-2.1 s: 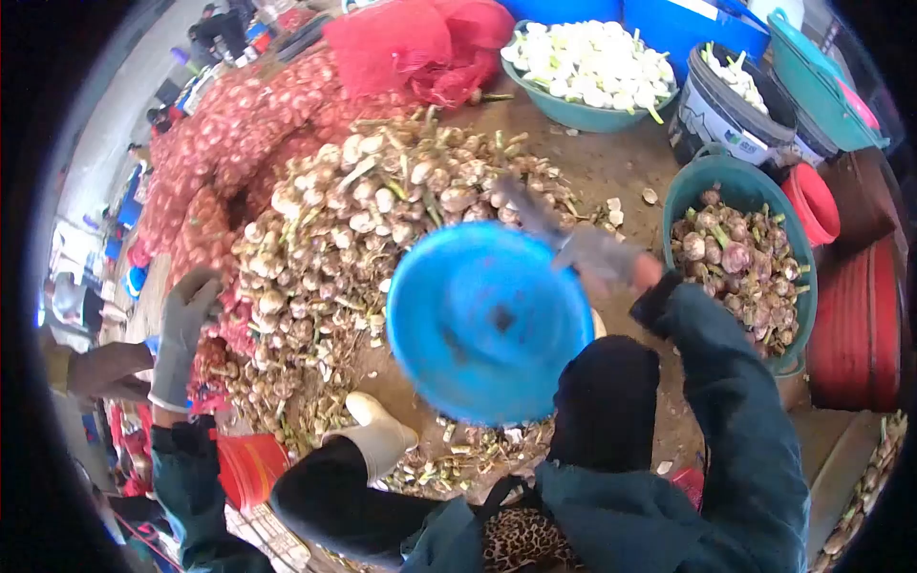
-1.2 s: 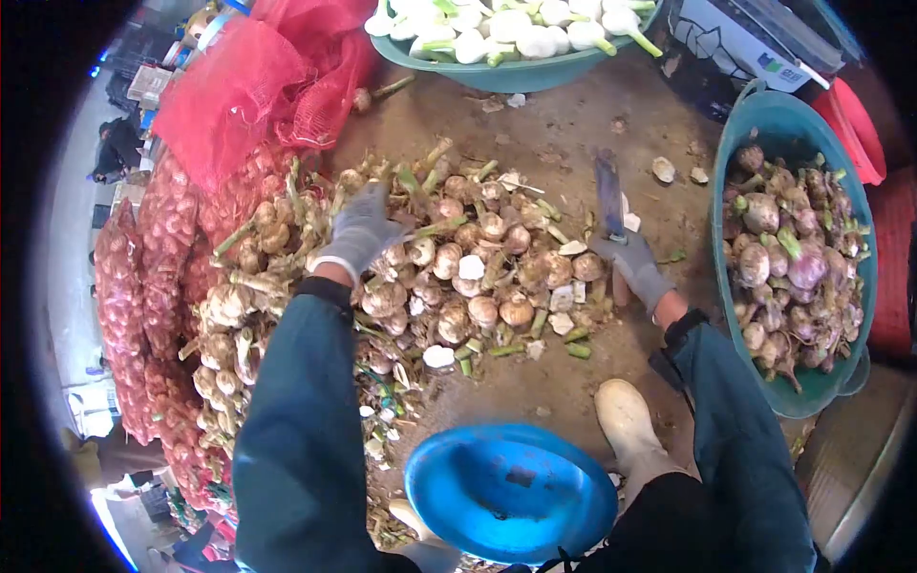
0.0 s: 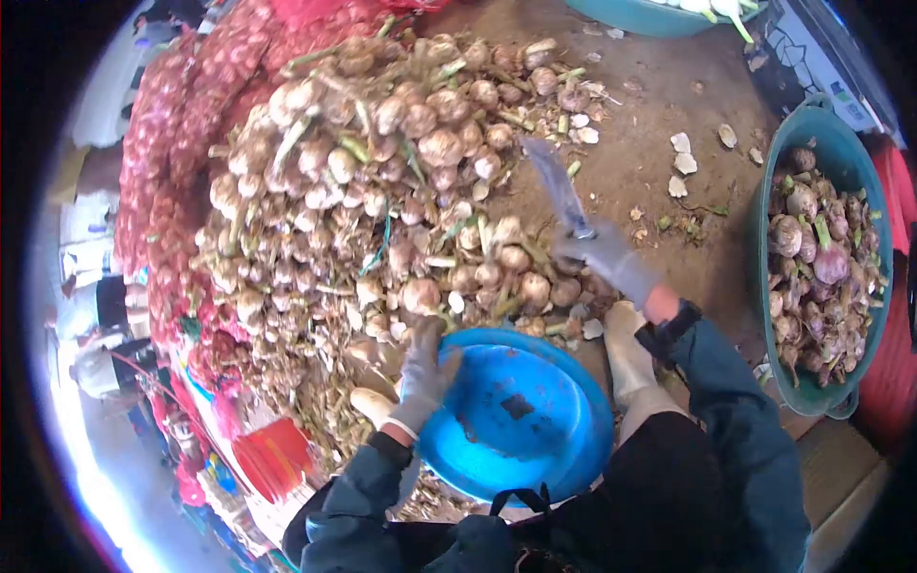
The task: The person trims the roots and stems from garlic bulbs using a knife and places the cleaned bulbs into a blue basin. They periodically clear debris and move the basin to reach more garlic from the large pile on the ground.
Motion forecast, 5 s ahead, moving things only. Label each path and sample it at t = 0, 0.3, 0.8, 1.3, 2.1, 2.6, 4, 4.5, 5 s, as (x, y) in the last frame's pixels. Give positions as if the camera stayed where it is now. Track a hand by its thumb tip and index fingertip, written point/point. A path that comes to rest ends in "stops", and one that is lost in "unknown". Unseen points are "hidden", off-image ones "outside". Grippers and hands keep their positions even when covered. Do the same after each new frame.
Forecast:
wide-bladed knife: (565, 203) (572, 219) (551, 253) (498, 292) (563, 226) (531, 251) (495, 322) (591, 262) (588, 265)
blue plastic basin: (512, 415) (502, 443) stops
garlic bulb: (420, 297) (420, 297) (429, 302) (462, 275) (503, 294) (517, 327) (509, 463) stops
garlic bulb: hidden hidden hidden hidden hidden hidden (478, 286) (558, 416) (530, 453)
garlic bulb: hidden hidden hidden hidden hidden hidden hidden (466, 291) (448, 296)
left hand: (463, 353)/(440, 321) (438, 383)/(426, 367) (441, 325)/(422, 318) (477, 289)/(469, 274) (510, 321)/(493, 275) (504, 319)/(525, 301) (516, 322)/(507, 308) (522, 353)/(525, 340) (458, 307)/(446, 282)
right hand: (558, 249)/(559, 248) (581, 261)/(594, 249) (574, 288)/(579, 265) (526, 313)/(534, 295) (549, 275)/(550, 271) (565, 276)/(562, 260) (540, 323)/(535, 305) (605, 286)/(610, 270) (599, 295)/(604, 272)

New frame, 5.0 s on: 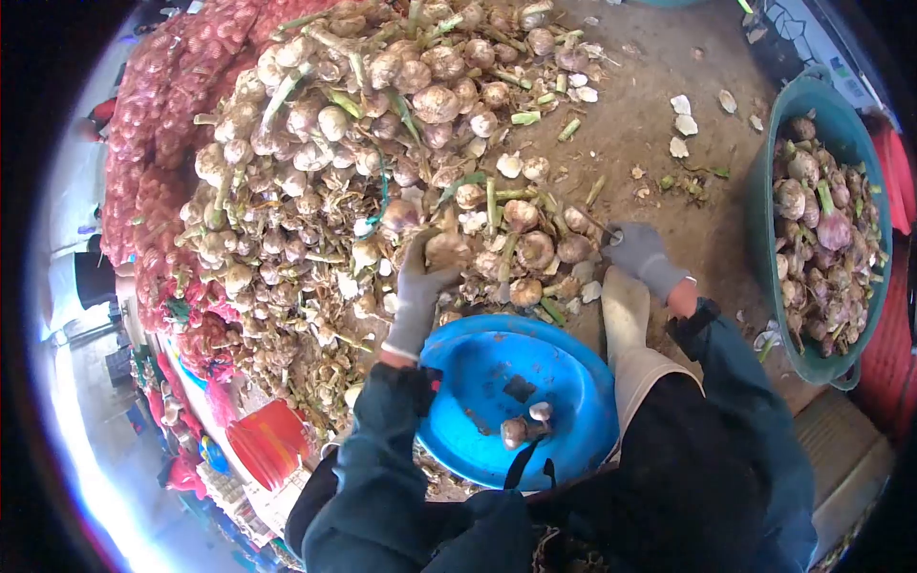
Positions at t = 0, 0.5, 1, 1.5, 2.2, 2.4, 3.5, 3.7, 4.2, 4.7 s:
wide-bladed knife: (592, 222) (480, 258) (501, 235) (510, 273) (555, 228) (526, 249) (531, 220) (528, 227) (521, 248) (568, 168)
garlic bulb: (447, 252) (494, 296) (506, 287) (465, 249) (486, 273) (486, 271) (542, 397) stops
garlic bulb: (534, 251) (534, 251) (534, 251) (534, 251) (534, 251) (530, 248) (506, 234) (504, 240) (498, 251) (546, 249)
left hand: (458, 264)/(444, 239) (500, 279)/(501, 266) (502, 261)/(492, 261) (440, 261)/(460, 257) (453, 253)/(486, 253) (471, 252)/(495, 258) (499, 257)/(488, 222) (503, 261)/(500, 232) (505, 276)/(510, 262) (522, 245)/(527, 232)
right hand: (605, 253)/(608, 230) (534, 260)/(528, 246) (545, 256)/(544, 234) (553, 268)/(555, 257) (588, 251)/(590, 241) (575, 260)/(571, 244) (556, 256)/(558, 235) (546, 254)/(548, 235) (568, 256)/(563, 239) (550, 224)/(549, 217)

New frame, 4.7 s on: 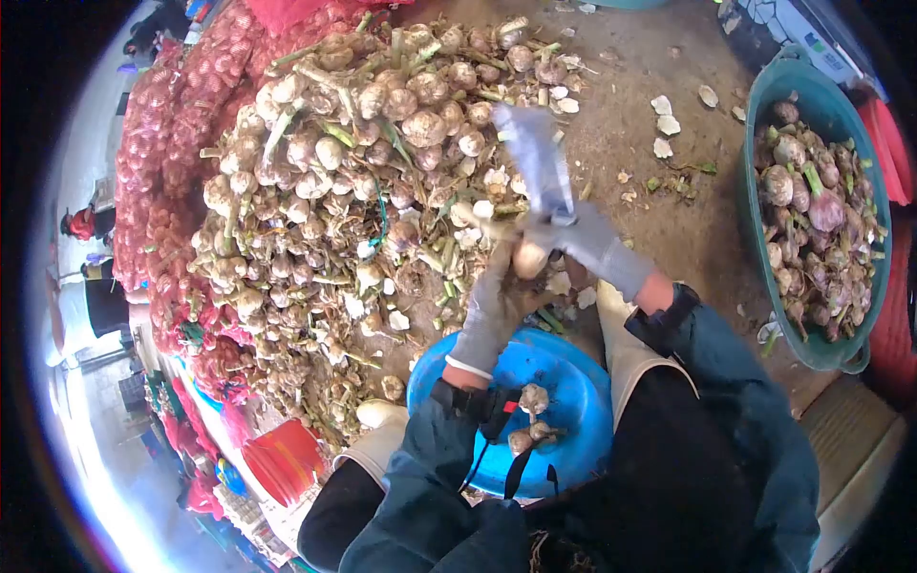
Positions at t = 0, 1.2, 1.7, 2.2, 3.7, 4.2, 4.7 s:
wide-bladed knife: (545, 179) (494, 253) (487, 288) (605, 223) (496, 291) (616, 234) (596, 227)
garlic bulb: (530, 258) (557, 437) stops
garlic bulb: hidden (493, 300) (484, 259) (521, 336) (554, 413) stops
garlic bulb: hidden hidden hidden (527, 260) hidden (500, 349) (514, 398)
left hand: (507, 256)/(514, 244) (492, 284)/(496, 276) (502, 284)/(498, 273) (496, 310)/(513, 294) (479, 275)/(491, 270) (507, 319)/(511, 311) (514, 285)/(507, 279)
right hand: (531, 234)/(532, 228) (552, 257)/(550, 247) (541, 280)/(541, 269) (615, 241)/(616, 228) (551, 287)/(542, 272) (617, 237)/(619, 225) (609, 258)/(612, 241)

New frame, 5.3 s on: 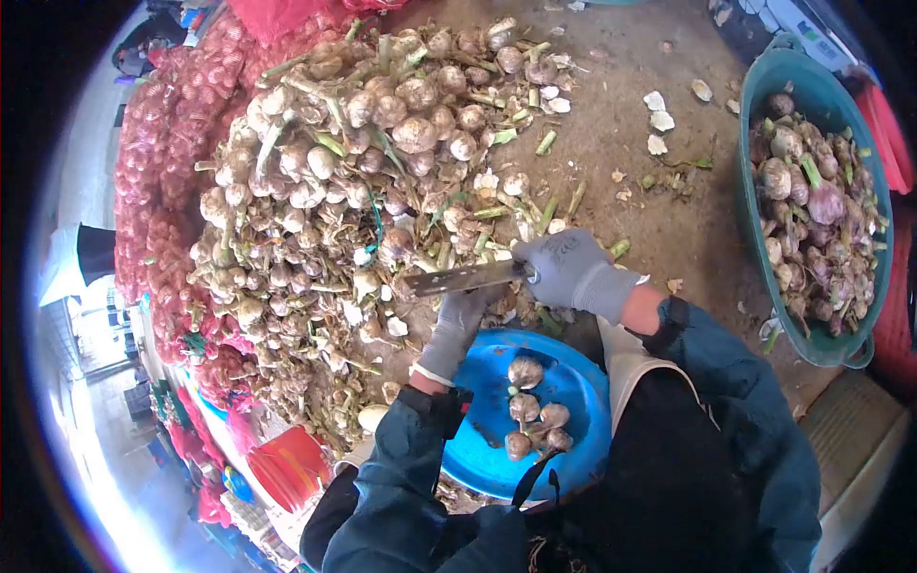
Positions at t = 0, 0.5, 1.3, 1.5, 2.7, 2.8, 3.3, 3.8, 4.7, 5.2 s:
wide-bladed knife: (473, 276) (497, 296) (564, 227) (547, 226) (565, 198) (546, 193) (510, 214) (585, 215) (539, 251) (627, 219)
garlic bulb: hidden (473, 273) (558, 381) (537, 412) hidden hidden hidden hidden hidden hidden
purplish garlic bulb: (397, 244) (397, 244) (397, 244) (398, 241) (509, 279) (549, 268) (529, 293) (574, 429) stops
garlic bulb: hidden (455, 218) (455, 218) (455, 218) (455, 218) (455, 218) (455, 218) (455, 218) (510, 307) (451, 282)
left hand: (495, 289)/(497, 269) (456, 274)/(474, 269) (463, 289)/(453, 286) (426, 255)/(417, 266) (516, 290)/(495, 252) (513, 267)/(495, 233) (501, 270)/(529, 268) (487, 256)/(490, 241) (512, 285)/(514, 283) (433, 255)/(454, 256)
right hand: (538, 275)/(534, 263) (554, 287)/(549, 274) (585, 253)/(587, 236) (573, 261)/(580, 239) (566, 242)/(569, 249) (544, 229)/(541, 242) (531, 263)/(524, 247) (608, 240)/(609, 233) (577, 268)/(573, 254) (634, 222)/(633, 215)

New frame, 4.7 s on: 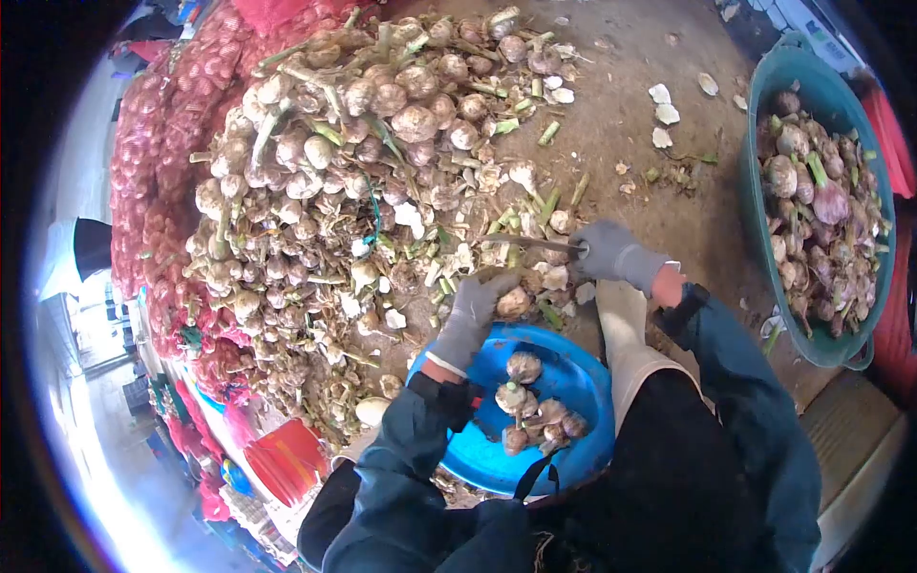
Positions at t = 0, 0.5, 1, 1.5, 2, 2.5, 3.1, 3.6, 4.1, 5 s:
wide-bladed knife: (542, 244) (631, 213) (487, 276) (635, 206) (612, 205) (618, 233) (513, 270) (622, 222) (537, 225) (549, 230)
garlic bulb: (512, 301) (451, 275) (493, 316) (538, 359) (502, 399) stops
small pale garlic bulb: (523, 173) (523, 173) (523, 173) (523, 173) (507, 206) (483, 256) (537, 286) (583, 312) stops
pinkish garlic bulb: (555, 254) (555, 254) (555, 254) (555, 254) (555, 254) (555, 254) hidden hidden (531, 279) (504, 262)
left hand: (513, 278)/(516, 276) (433, 247)/(455, 247) (487, 259)/(501, 254) (529, 336)/(530, 321) (513, 202)/(515, 186) (478, 228)/(491, 235) (542, 280)/(530, 270) (583, 255)/(546, 253) (539, 252)/(533, 248) (489, 254)/(507, 248)
right hand: (580, 261)/(576, 247) (639, 215)/(638, 209) (538, 273)/(534, 255) (633, 218)/(634, 204) (623, 239)/(631, 224) (610, 248)/(612, 234) (563, 274)/(555, 251) (618, 239)/(626, 219) (576, 248)/(574, 228) (592, 255)/(587, 242)

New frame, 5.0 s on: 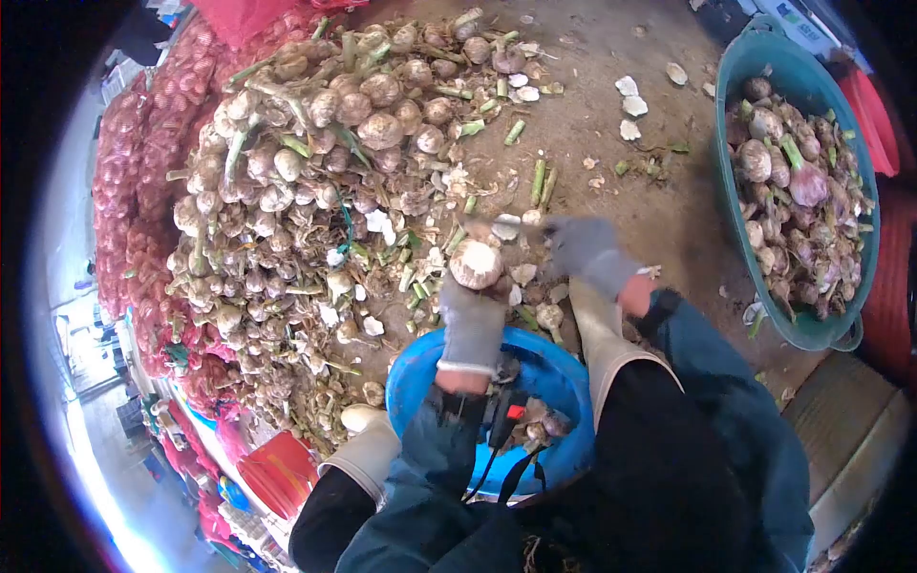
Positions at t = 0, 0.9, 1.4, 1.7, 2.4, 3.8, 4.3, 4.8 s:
wide-bladed knife: (516, 229) (550, 221) (580, 213) (594, 209) (503, 224) (477, 258) (506, 241) (494, 249)
pinkish garlic bulb: (476, 264) (531, 377) stops
small garlic bulb: (533, 218) (522, 271) hidden hidden hidden hidden hidden hidden
small round garlic bulb: (372, 393) (372, 393) (372, 393) (372, 393) (372, 393) (366, 384) (236, 484) hidden
left hand: (455, 256)/(472, 250) (526, 246)/(519, 240) (571, 346)/(562, 332) (547, 301)/(538, 291) (484, 461)/(479, 447) (380, 385)/(361, 380) (224, 482)/(234, 484) (329, 360)/(329, 372)
right hand: (560, 251)/(555, 239) (578, 245)/(576, 227) (595, 248)/(600, 232) (605, 249)/(611, 238) (523, 252)/(532, 242) (502, 281)/(509, 256) (532, 259)/(536, 249) (515, 274)/(524, 251)

